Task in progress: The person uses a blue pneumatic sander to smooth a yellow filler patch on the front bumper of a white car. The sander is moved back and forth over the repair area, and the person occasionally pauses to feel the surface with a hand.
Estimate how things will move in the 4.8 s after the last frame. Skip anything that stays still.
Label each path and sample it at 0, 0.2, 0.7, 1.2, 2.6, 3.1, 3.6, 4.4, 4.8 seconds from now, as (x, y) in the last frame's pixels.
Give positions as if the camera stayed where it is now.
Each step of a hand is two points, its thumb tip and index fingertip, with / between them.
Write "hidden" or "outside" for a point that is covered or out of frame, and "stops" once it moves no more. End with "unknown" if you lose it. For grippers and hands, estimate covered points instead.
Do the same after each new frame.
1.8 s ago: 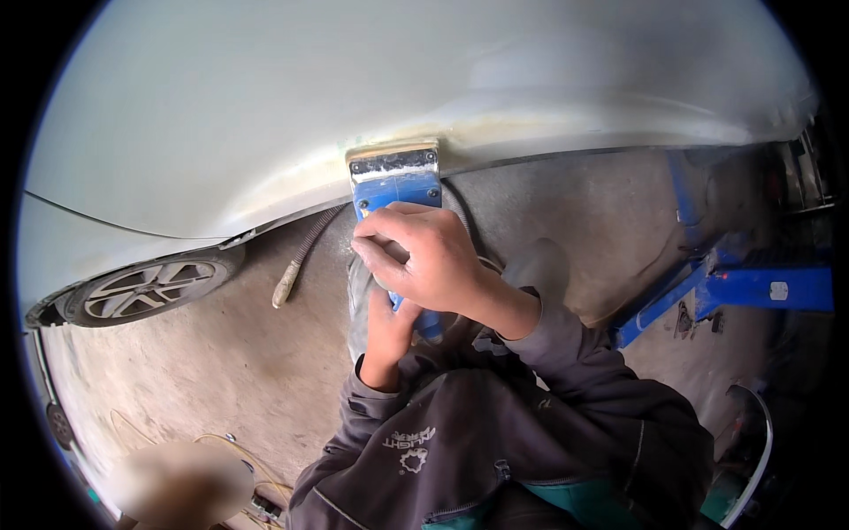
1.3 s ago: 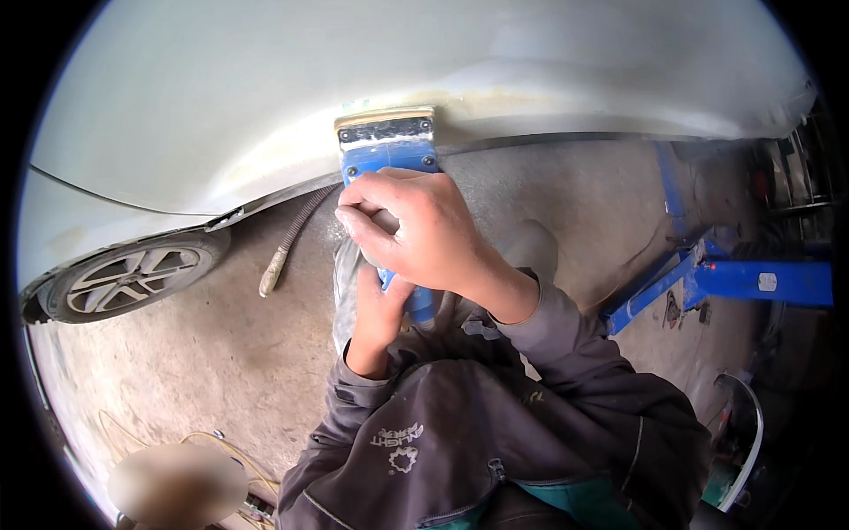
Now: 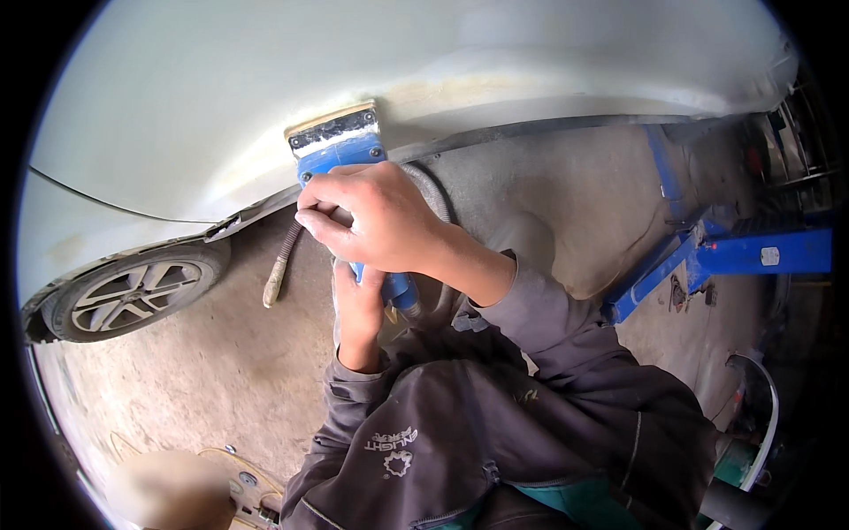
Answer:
blue pneumatic sander: (350, 193) (355, 190) (351, 190) (330, 199) (375, 196) (328, 211) (330, 216) (308, 219) (319, 209)
left hand: (377, 252)/(379, 238) (378, 252)/(389, 245) (362, 245)/(381, 232) (337, 250)/(369, 243) (389, 242)/(413, 247) (350, 260)/(371, 265) (337, 265)/(368, 260) (320, 271)/(347, 267) (320, 267)/(340, 240)
right hand: (302, 217)/(309, 213) (318, 216)/(319, 209) (325, 204)/(321, 199) (293, 216)/(291, 212) (347, 187)/(345, 182) (298, 219)/(293, 213) (288, 220)/(291, 215) (268, 232)/(268, 225) (274, 226)/(277, 221)

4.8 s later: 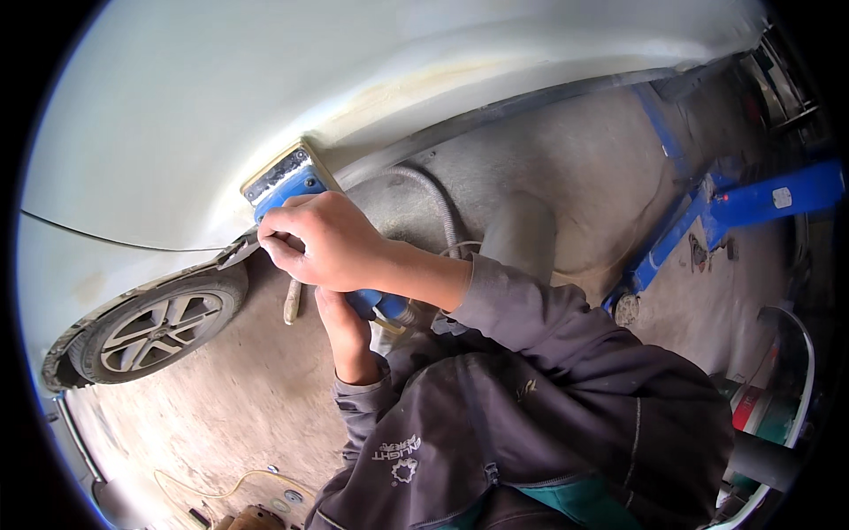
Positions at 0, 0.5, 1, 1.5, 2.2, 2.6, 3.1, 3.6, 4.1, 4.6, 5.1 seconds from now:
blue pneumatic sander: (312, 223) (420, 168) (381, 183) (395, 188) (411, 176) (397, 179) (401, 170) (428, 165) (415, 165) (384, 185) (430, 162)
left hand: (323, 277)/(341, 250) (444, 211)/(454, 222) (395, 236)/(422, 233) (443, 220)/(449, 227) (439, 219)/(448, 233) (416, 226)/(434, 240) (418, 224)/(435, 224) (447, 213)/(460, 224) (437, 217)/(451, 219) (400, 237)/(420, 228) (454, 208)/(467, 214)
right hand: (270, 244)/(273, 239) (399, 155)/(398, 156) (351, 187)/(351, 184) (385, 173)/(383, 177) (386, 163)/(385, 165) (366, 170)/(367, 173) (374, 166)/(373, 164) (405, 153)/(405, 154) (393, 157)/(392, 159) (352, 190)/(355, 186) (410, 151)/(410, 153)

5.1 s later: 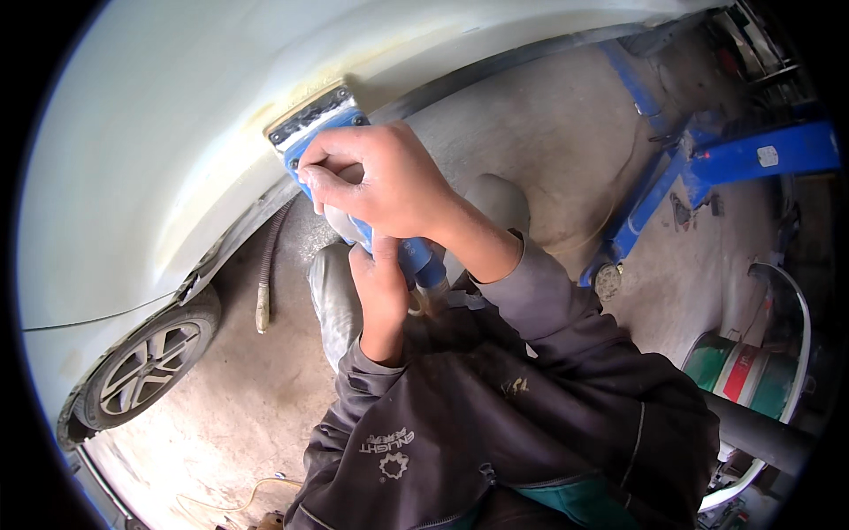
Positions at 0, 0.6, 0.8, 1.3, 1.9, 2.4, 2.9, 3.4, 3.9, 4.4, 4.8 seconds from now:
blue pneumatic sander: (342, 175) (370, 165) (381, 155) (354, 168) (321, 188) (301, 205) (287, 215) (379, 154) (368, 155) (374, 159) (370, 162)
left hand: (378, 221)/(402, 218) (405, 206)/(419, 213) (413, 200)/(425, 210) (379, 214)/(402, 215) (348, 241)/(377, 239) (338, 254)/(366, 248) (317, 262)/(332, 235) (407, 201)/(419, 209) (387, 211)/(409, 211) (382, 207)/(410, 217) (386, 204)/(407, 208)
right hand: (309, 173)/(312, 174) (345, 151)/(347, 155) (355, 140)/(357, 146) (315, 156)/(318, 160) (278, 188)/(280, 185) (260, 204)/(264, 203) (246, 225)/(249, 220) (352, 130)/(352, 133) (337, 138)/(338, 140) stops

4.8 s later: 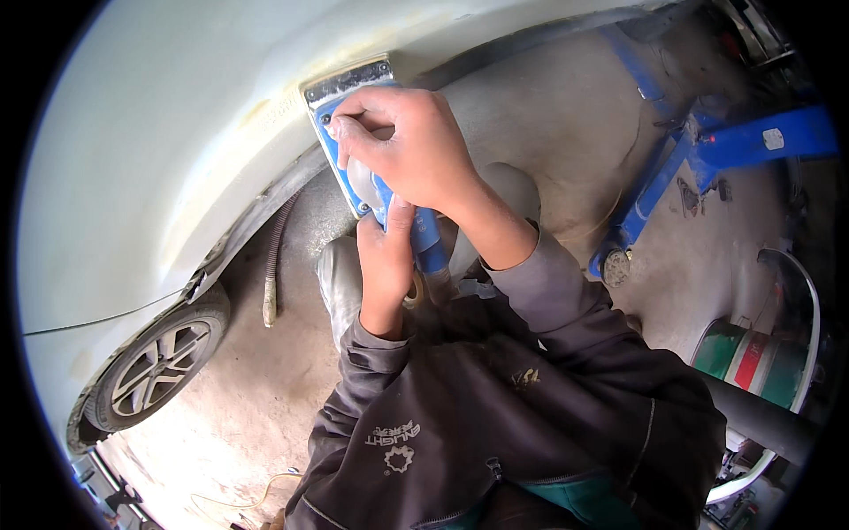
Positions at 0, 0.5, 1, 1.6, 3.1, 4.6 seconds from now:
blue pneumatic sander: (369, 151) (293, 197) (412, 118) (427, 111) (446, 101) (460, 99)
left hand: (387, 191)/(410, 196) (314, 249)/(335, 222) (424, 164)/(439, 181) (450, 160)/(457, 172) (481, 149)/(479, 154) (491, 139)/(489, 154)
right hand: (335, 129)/(337, 134) (254, 203)/(259, 201) (394, 89)/(393, 93) (409, 85)/(409, 86) (437, 67)/(433, 72) (451, 57)/(445, 61)

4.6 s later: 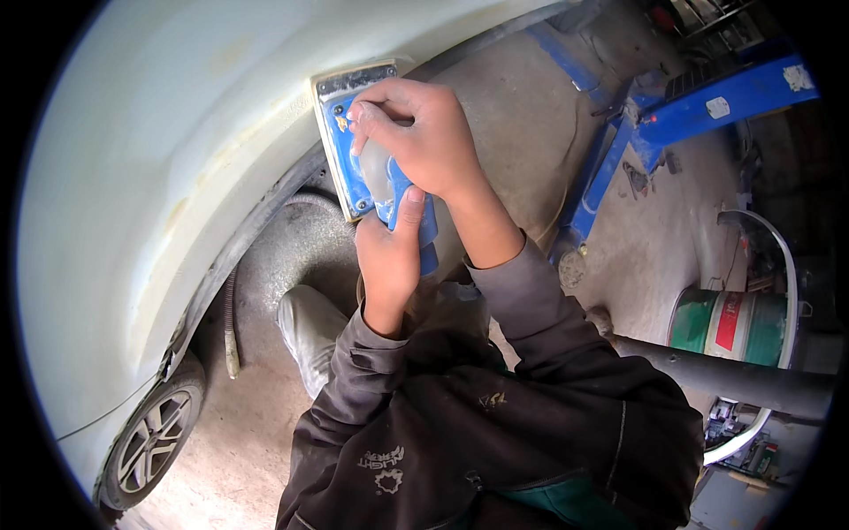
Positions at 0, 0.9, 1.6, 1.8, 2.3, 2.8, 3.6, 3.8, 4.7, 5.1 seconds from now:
blue pneumatic sander: (374, 154) (348, 164) (323, 190) (306, 201) (365, 150) (378, 147) (298, 213) (315, 197) (242, 274) (273, 245)
left hand: (412, 190)/(416, 199) (400, 197)/(402, 193) (374, 226)/(391, 216) (351, 237)/(370, 222) (421, 180)/(425, 190) (423, 182)/(423, 191) (345, 243)/(363, 239) (363, 230)/(375, 228) (281, 311)/(310, 293) (315, 281)/(338, 261)
right hand: (356, 115)/(351, 118) (326, 136)/(325, 142) (294, 183)/(294, 181) (267, 208)/(268, 207) (362, 117)/(357, 124) (361, 112)/(359, 117) (265, 198)/(266, 195) (286, 173)/(288, 175) (203, 289)/(202, 280) (233, 248)/(234, 248)

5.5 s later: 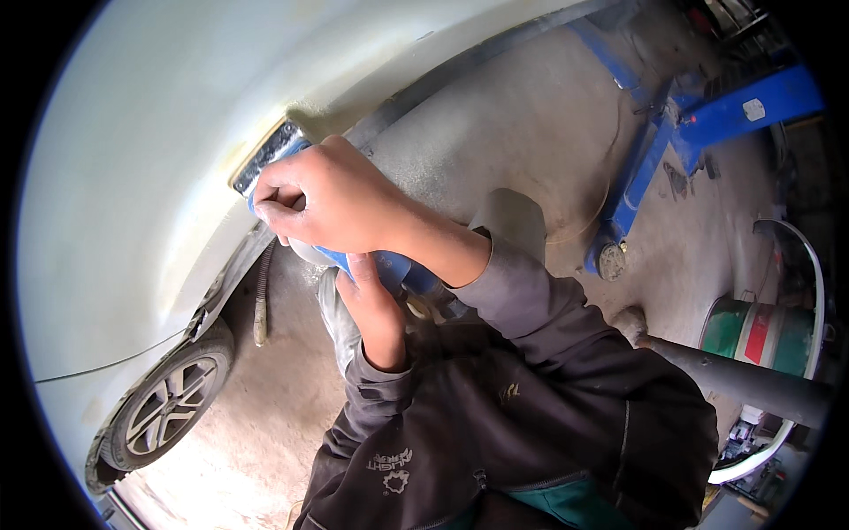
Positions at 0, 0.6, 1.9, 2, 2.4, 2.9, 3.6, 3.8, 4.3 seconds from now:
blue pneumatic sander: (305, 209) (285, 227) (287, 229) (266, 251) (286, 233) (276, 233) (292, 223) (293, 213) (313, 193)
left hand: (344, 247)/(368, 227) (325, 269)/(350, 266) (330, 263)/(353, 256) (311, 285)/(341, 280) (322, 266)/(347, 257) (308, 267)/(337, 259) (322, 255)/(352, 250) (323, 243)/(355, 235) (347, 227)/(368, 219)
right hand: (264, 211)/(266, 204) (245, 233)/(248, 231) (246, 231)/(250, 227) (225, 264)/(226, 259) (244, 242)/(248, 237) (232, 241)/(235, 236) (246, 221)/(249, 219) (248, 215)/(250, 211) (263, 191)/(268, 188)

